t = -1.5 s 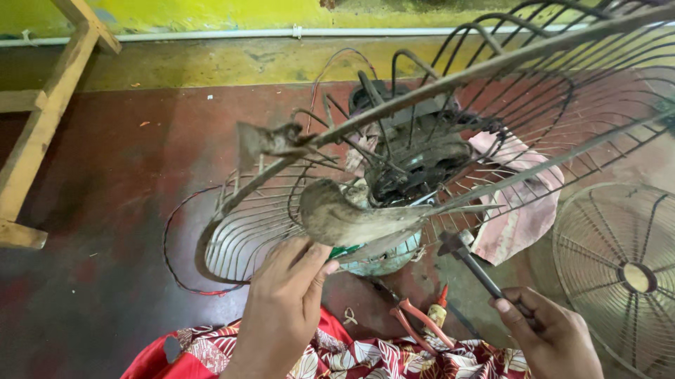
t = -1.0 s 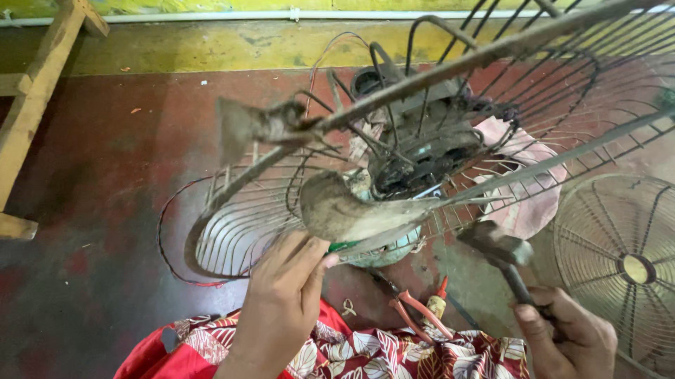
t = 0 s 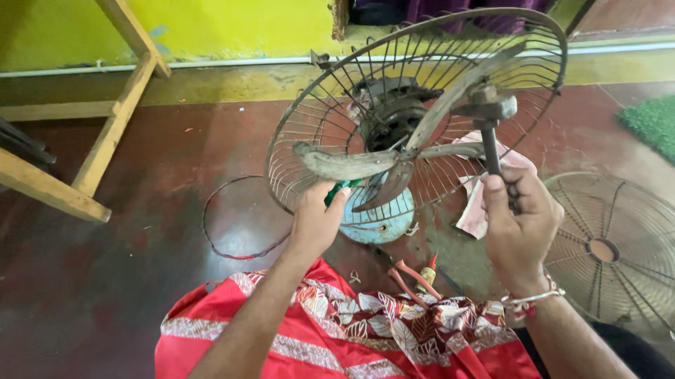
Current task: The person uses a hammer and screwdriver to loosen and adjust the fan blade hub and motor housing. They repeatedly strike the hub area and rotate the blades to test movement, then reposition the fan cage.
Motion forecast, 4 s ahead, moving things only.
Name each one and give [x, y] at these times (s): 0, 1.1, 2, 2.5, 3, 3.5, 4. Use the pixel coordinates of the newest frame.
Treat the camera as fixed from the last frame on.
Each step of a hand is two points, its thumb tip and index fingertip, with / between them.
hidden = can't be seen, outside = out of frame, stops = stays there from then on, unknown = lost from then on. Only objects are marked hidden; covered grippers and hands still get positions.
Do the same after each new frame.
metal hammer: [490, 142] [427, 248] [420, 261] [412, 275] stops
green-handled screwdriver: [346, 186] [374, 262] [381, 271] [371, 253] stops
left hand: [346, 190]/[343, 189] [371, 270]/[359, 264] [385, 249]/[382, 234] [318, 177]/[309, 157] [276, 162]/[241, 141] [345, 204]/[334, 196] [400, 250]/[409, 223]
right hand: [493, 177]/[490, 181] [435, 254]/[439, 256] [417, 241]/[426, 240] [373, 164]/[430, 119] [378, 153]/[443, 132] [436, 147]/[448, 118] [432, 144]/[445, 133]

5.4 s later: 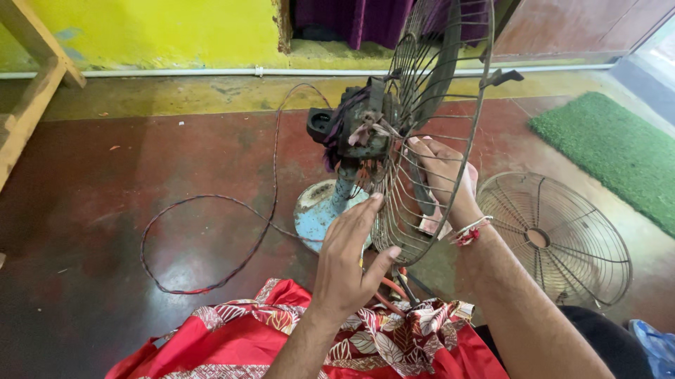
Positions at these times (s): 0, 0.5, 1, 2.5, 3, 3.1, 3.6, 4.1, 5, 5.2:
green-handled screwdriver: [353, 277] [353, 277] [353, 277] [353, 277] [353, 277] [353, 277] [354, 281] [375, 291] [450, 198] [456, 190]
table fan with wire cage and blue base: [382, 142] [386, 137] [383, 138] [381, 139] [371, 156] [371, 156] [371, 156] [371, 156] [386, 148] [389, 150]
left hand: [397, 251]/[376, 198] [402, 255]/[382, 203] [402, 255]/[382, 203] [396, 252]/[378, 201] [365, 246]/[366, 213] [358, 247]/[357, 220] [361, 297]/[350, 291] [375, 283]/[369, 274] [343, 152]/[339, 132] [386, 153]/[378, 84]
right hand: [414, 140]/[403, 149] [424, 140]/[416, 131] [421, 138]/[409, 134] [418, 172]/[414, 161] [410, 237]/[414, 235] [396, 250]/[401, 241] [384, 275]/[381, 265] [378, 288]/[377, 291] [447, 216]/[440, 196] [448, 202]/[440, 180]

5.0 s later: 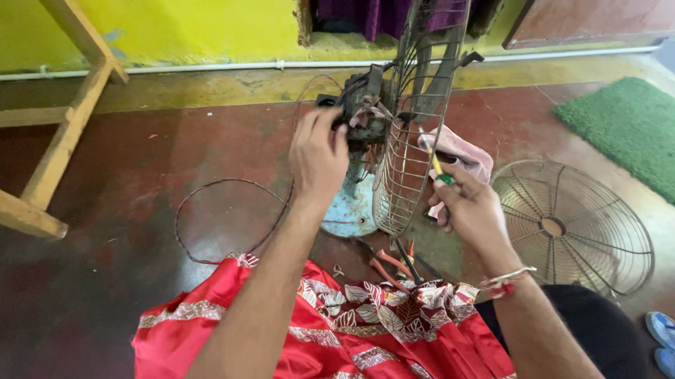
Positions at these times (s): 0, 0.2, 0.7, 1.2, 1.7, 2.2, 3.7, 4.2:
green-handled screwdriver: [440, 171] [447, 163] [444, 165] [419, 170] [414, 162] [415, 155] [446, 134] [463, 120]
left hand: [341, 128]/[337, 110] [381, 130]/[370, 67] [392, 130]/[384, 62] [388, 146]/[384, 69] [384, 145]/[386, 63] [383, 144]/[384, 66] [378, 146]/[379, 75] [383, 141]/[389, 65]
right hand: [439, 188]/[435, 171] [436, 173]/[431, 154] [433, 182]/[431, 159] [398, 164]/[397, 152] [389, 155]/[392, 143] [392, 158]/[404, 137] [421, 155]/[419, 138] [438, 142]/[435, 133]

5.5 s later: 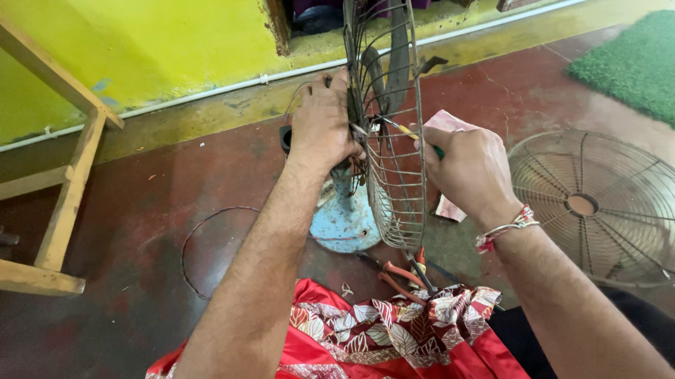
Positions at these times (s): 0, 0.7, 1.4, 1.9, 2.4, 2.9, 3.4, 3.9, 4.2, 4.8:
metal hammer: [419, 273] [419, 273] [419, 273] [419, 273] [428, 269] [420, 279] [447, 224] [480, 165] [435, 148] [416, 140]
green-handled screwdriver: [418, 139] [422, 136] [444, 141] [459, 214] [443, 249] [437, 262] [438, 254] stops
left hand: [362, 156]/[345, 71] [362, 154]/[346, 69] [363, 154]/[347, 69] [367, 154]/[315, 101] [416, 256]/[406, 259] [413, 260]/[406, 260] [443, 238]/[442, 242] [306, 170]/[298, 168] [355, 111]/[348, 76] [357, 112]/[345, 71]
right hand: [420, 145]/[422, 141] [417, 139]/[420, 132] [440, 147]/[439, 133] [450, 212]/[448, 208] [439, 241]/[446, 239] [430, 241]/[437, 245] [451, 235]/[451, 241] [484, 185]/[481, 166] [444, 164]/[442, 150] [432, 161]/[432, 156]

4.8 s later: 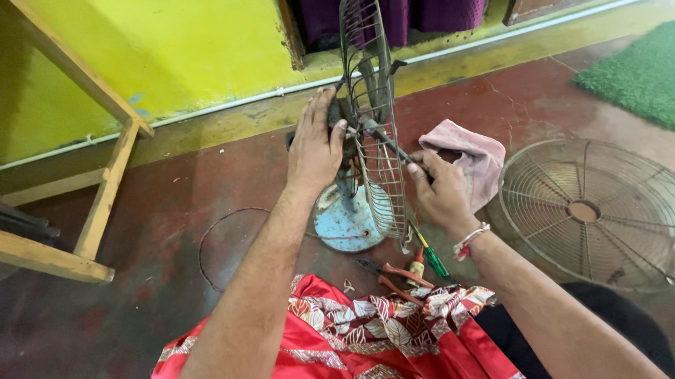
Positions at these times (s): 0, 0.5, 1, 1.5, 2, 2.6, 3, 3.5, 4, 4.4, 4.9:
metal hammer: [392, 145] [396, 137] [383, 128] [381, 128] [379, 123] [384, 122] [384, 122] [383, 121] [380, 123] [384, 122] [380, 127]
right hand: [411, 165]/[412, 161] [405, 152]/[408, 152] [402, 148]/[406, 154] [402, 144]/[406, 150] [402, 135]/[409, 142] [404, 139]/[411, 148] [404, 136]/[411, 143] [404, 138]/[407, 144] [400, 137]/[403, 141] [410, 137]/[410, 141] [400, 140]/[411, 149]

